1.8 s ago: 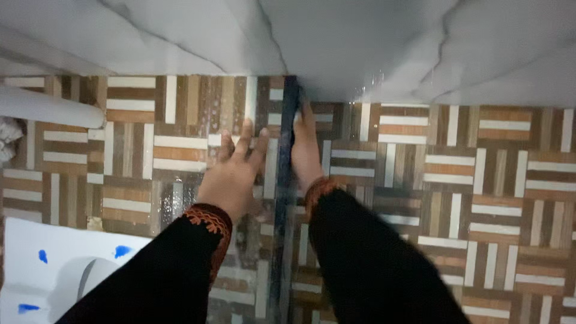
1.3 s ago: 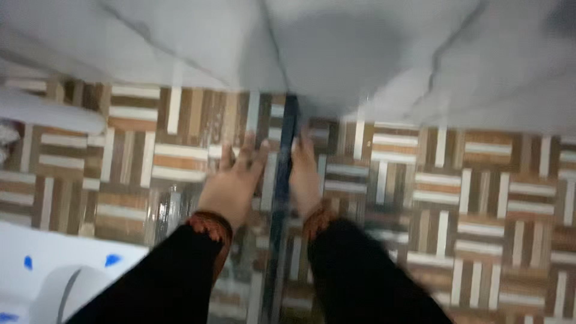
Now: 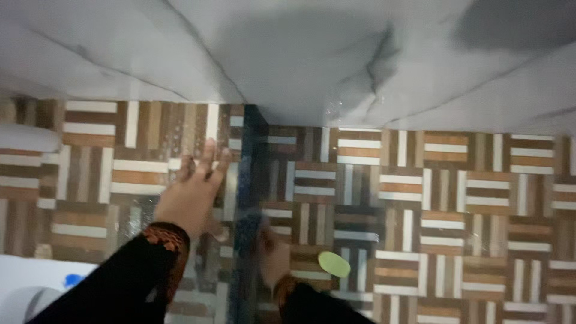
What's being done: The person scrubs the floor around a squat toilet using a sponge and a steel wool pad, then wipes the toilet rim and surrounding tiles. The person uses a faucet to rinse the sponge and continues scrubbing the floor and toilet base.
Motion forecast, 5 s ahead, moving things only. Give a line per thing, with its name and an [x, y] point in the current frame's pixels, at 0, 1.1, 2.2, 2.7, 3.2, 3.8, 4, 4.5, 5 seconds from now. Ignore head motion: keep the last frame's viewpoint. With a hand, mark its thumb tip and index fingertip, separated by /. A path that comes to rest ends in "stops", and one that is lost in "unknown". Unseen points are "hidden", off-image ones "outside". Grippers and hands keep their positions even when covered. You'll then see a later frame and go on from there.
grey steel wool pad: [264, 225] [337, 254] [362, 222] [261, 159] [270, 137] [273, 134] [272, 131] [273, 130] [276, 127]
left hand: [221, 234]/[227, 147] [224, 231]/[229, 143] [227, 233]/[223, 143] [225, 234]/[228, 139] [229, 222]/[237, 127] stops
right hand: [265, 226]/[264, 219] [339, 273]/[331, 264] [372, 225]/[368, 217] [260, 160]/[265, 142] [269, 146]/[273, 136] [273, 135]/[273, 139] [275, 131]/[273, 136] [269, 128]/[267, 133] [273, 121]/[269, 125]

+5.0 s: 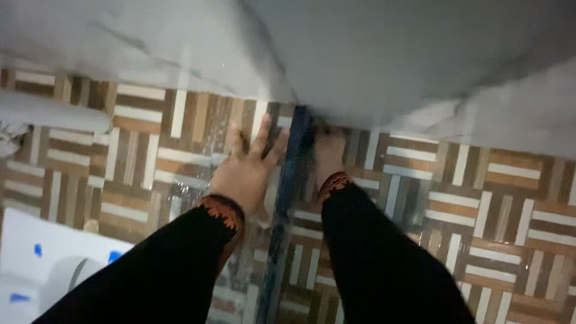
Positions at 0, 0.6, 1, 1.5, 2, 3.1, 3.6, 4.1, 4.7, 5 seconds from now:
grey steel wool pad: [318, 129] [321, 118] [306, 168] [307, 155] [253, 251] outside outside outside outside outside
left hand: [263, 228]/[286, 130] [261, 224]/[286, 126] [261, 210]/[285, 128] [263, 216]/[288, 126] [206, 285]/[181, 243] outside outside outside outside outside
right hand: [316, 123]/[310, 126] [317, 119]/[314, 122] [306, 159]/[304, 156] [304, 163]/[301, 161] [247, 295]/[244, 265] outside outside outside outside outside

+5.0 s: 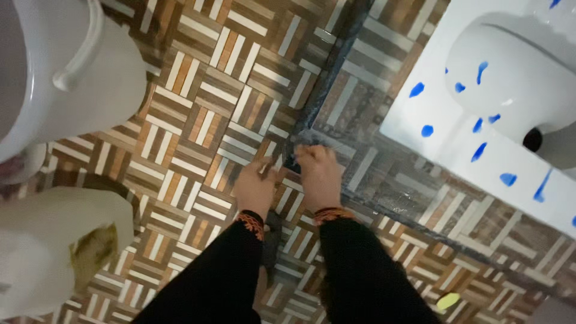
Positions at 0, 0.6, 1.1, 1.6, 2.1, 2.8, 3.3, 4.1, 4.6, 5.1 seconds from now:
grey steel wool pad: [309, 144] [300, 147] [333, 90] [361, 67] [383, 104] [398, 168] [428, 155] [368, 158] [420, 177] [436, 177]
left hand: [273, 169]/[267, 160] [261, 167]/[257, 157] [265, 162]/[261, 168] [301, 151]/[295, 139] [310, 147]/[296, 139] [305, 173]/[306, 132] [316, 178]/[308, 129] [312, 170]/[309, 125] [311, 171]/[310, 125] [378, 180]/[394, 149]
right hand: [315, 166]/[314, 157] [301, 157]/[301, 147] [321, 121]/[320, 108] [347, 94]/[350, 92] [371, 132]/[371, 130] [397, 181]/[396, 175] [408, 163]/[408, 157] [360, 175]/[362, 172] [406, 194]/[404, 192] [435, 194]/[428, 187]

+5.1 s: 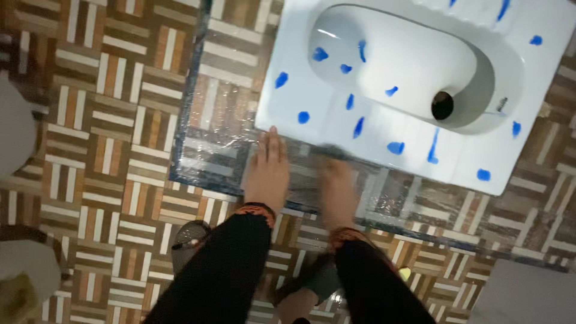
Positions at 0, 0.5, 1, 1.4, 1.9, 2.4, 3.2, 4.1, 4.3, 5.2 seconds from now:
grey steel wool pad: [332, 155] [411, 184] [416, 207] [423, 223] [468, 226] [454, 232] [477, 190] [541, 226] [512, 208] [544, 171]
left hand: [271, 170]/[277, 136] [288, 181]/[302, 137] [302, 200]/[299, 142] [289, 189]/[299, 141] [288, 181]/[308, 140] [393, 218]/[409, 184] [386, 214]/[404, 188] [383, 214]/[401, 190] [393, 214]/[405, 187] [398, 224]/[402, 191]
right hand: [334, 173]/[328, 167] [389, 198]/[391, 190] [390, 220]/[399, 211] [405, 224]/[404, 218] [453, 236]/[455, 235] [461, 249]/[455, 234] [468, 205]/[465, 200] [527, 234]/[523, 230] [511, 225]/[508, 219] [540, 181]/[536, 181]

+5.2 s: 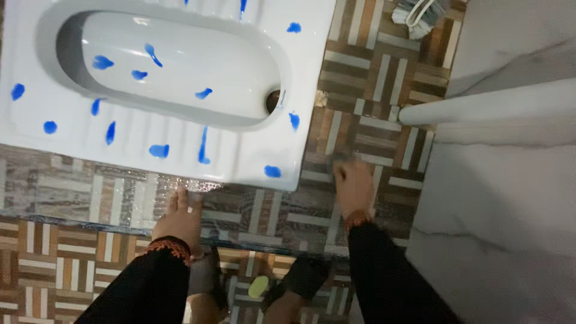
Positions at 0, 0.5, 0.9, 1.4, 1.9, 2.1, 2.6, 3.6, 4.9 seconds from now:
grey steel wool pad: [342, 161] [328, 108] [322, 122] [348, 102] [339, 86] [344, 68] [382, 77] [391, 90] hidden
left hand: [184, 231]/[199, 195] [244, 154]/[241, 139] [255, 135]/[256, 118] [262, 119]/[264, 102] [270, 119]/[273, 103] [269, 121]/[272, 106] [275, 116]/[278, 100] [286, 121]/[290, 104] [310, 146]/[313, 132]
right hand: [336, 172]/[339, 172] [324, 130]/[323, 127] [321, 141]/[317, 140] [339, 117]/[339, 115] [336, 97]/[335, 89] [340, 96]/[341, 90] [373, 106]/[374, 102] [383, 103]/[383, 108] [423, 145]/[421, 143]

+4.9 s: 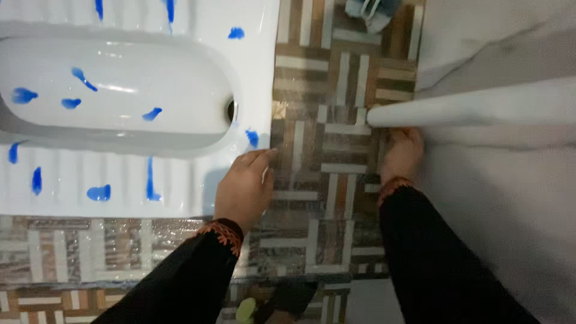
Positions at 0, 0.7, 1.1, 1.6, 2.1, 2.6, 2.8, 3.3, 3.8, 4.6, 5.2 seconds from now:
grey steel wool pad: hidden [354, 232] [329, 261] outside hidden hidden hidden hidden hidden hidden hidden
yellow-green oval soap bar: [246, 310] [246, 310] [254, 297] outside hidden hidden hidden hidden hidden hidden hidden
left hand: [268, 172]/[271, 155] [251, 314]/[246, 298] [249, 307]/[249, 291] outside unknown
right hand: [396, 147]/[395, 143] [340, 255]/[342, 245] [317, 278]/[318, 265] outside unknown

